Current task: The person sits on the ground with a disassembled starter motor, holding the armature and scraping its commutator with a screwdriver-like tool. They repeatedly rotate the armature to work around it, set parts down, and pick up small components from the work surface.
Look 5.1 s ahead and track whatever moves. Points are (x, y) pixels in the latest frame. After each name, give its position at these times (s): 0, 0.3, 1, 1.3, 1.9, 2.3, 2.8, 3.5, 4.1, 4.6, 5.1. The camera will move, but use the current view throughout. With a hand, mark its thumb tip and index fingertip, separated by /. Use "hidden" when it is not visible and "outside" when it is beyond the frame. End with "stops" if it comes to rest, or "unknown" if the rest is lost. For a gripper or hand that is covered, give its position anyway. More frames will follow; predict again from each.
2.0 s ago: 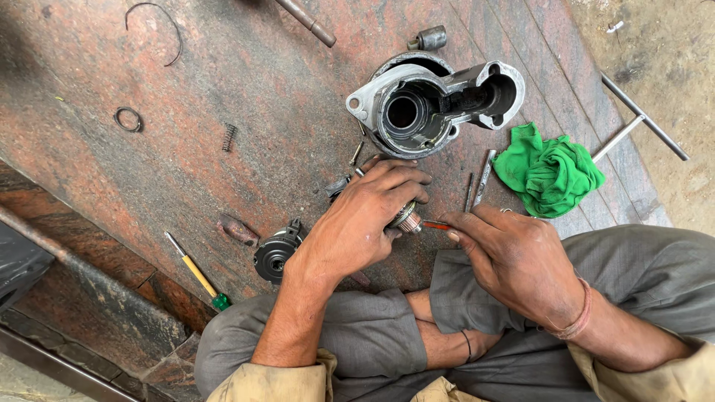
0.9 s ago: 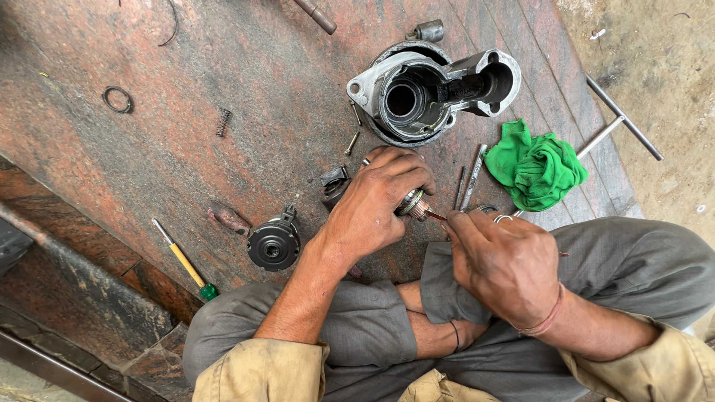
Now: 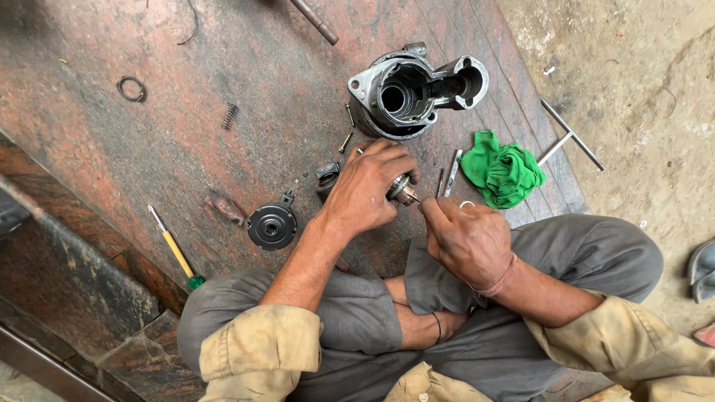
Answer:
thin orange-red scraping blade: (420, 201) (421, 200) (423, 200) (419, 196) (419, 196) (418, 199) (418, 196) (419, 198) (437, 194) (432, 207) (415, 201)
right hand: (431, 222)/(431, 213) (429, 217)/(430, 209) (436, 221)/(432, 206) (424, 213)/(426, 206) (429, 216)/(431, 209) (430, 218)/(431, 212) (429, 211)/(430, 205) (428, 211)/(430, 206) (437, 203)/(439, 198) (422, 207)/(436, 207) (415, 211)/(434, 222)

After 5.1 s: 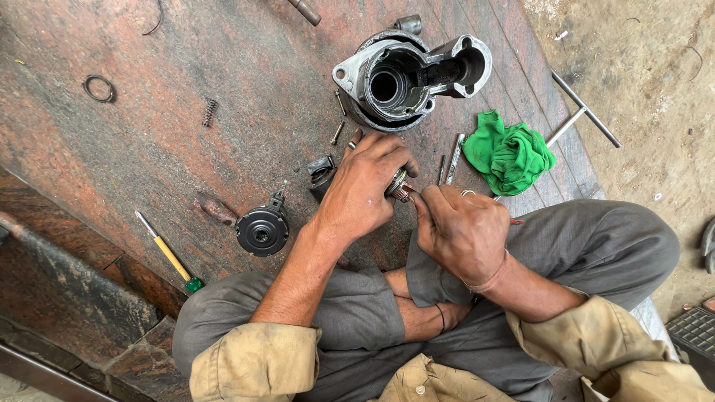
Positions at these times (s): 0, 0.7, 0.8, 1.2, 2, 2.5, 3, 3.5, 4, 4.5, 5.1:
small armature with copper commutator: (397, 184) (395, 177) (396, 176) (395, 175) (393, 174) (384, 161) stops
thin orange-red scraping blade: (414, 192) (418, 190) (418, 189) (419, 189) (416, 188) (455, 180) (445, 165) (478, 204) (478, 205) (470, 157) (439, 147)
left hand: (395, 191)/(408, 170) (390, 186)/(407, 164) (391, 186)/(407, 163) (394, 183)/(406, 162) (386, 186)/(403, 161) (378, 173)/(394, 149) outside unknown
right hand: (415, 203)/(435, 214) (420, 202)/(437, 210) (418, 201)/(434, 209) (419, 201)/(437, 209) (415, 196)/(431, 203) (452, 186)/(456, 181) (441, 161)/(446, 156) (472, 200)/(469, 184) (473, 201)/(469, 185) (471, 155)/(465, 143) (443, 149)/(438, 129)

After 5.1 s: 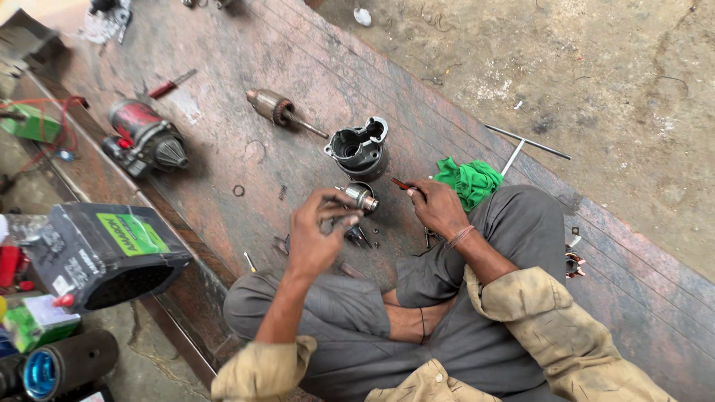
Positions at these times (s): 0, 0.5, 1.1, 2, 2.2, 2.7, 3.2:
small armature with copper commutator: (357, 197) (368, 207) (378, 218) (391, 222) (397, 222) stops
thin orange-red scraping blade: (406, 186) (415, 202) (416, 214) (395, 224) (396, 222) stops
left hand: (354, 222)/(343, 199) (375, 227)/(375, 190) (376, 230)/(380, 202) (391, 230)/(394, 206) (395, 226)/(397, 207) (394, 223)/(398, 208) (398, 219)/(399, 206)
right hand: (405, 186)/(404, 176) (417, 202)/(418, 195) (414, 217)/(415, 207) (398, 232)/(405, 229) (398, 230)/(404, 228) (398, 226)/(402, 225) (403, 225)/(407, 222)

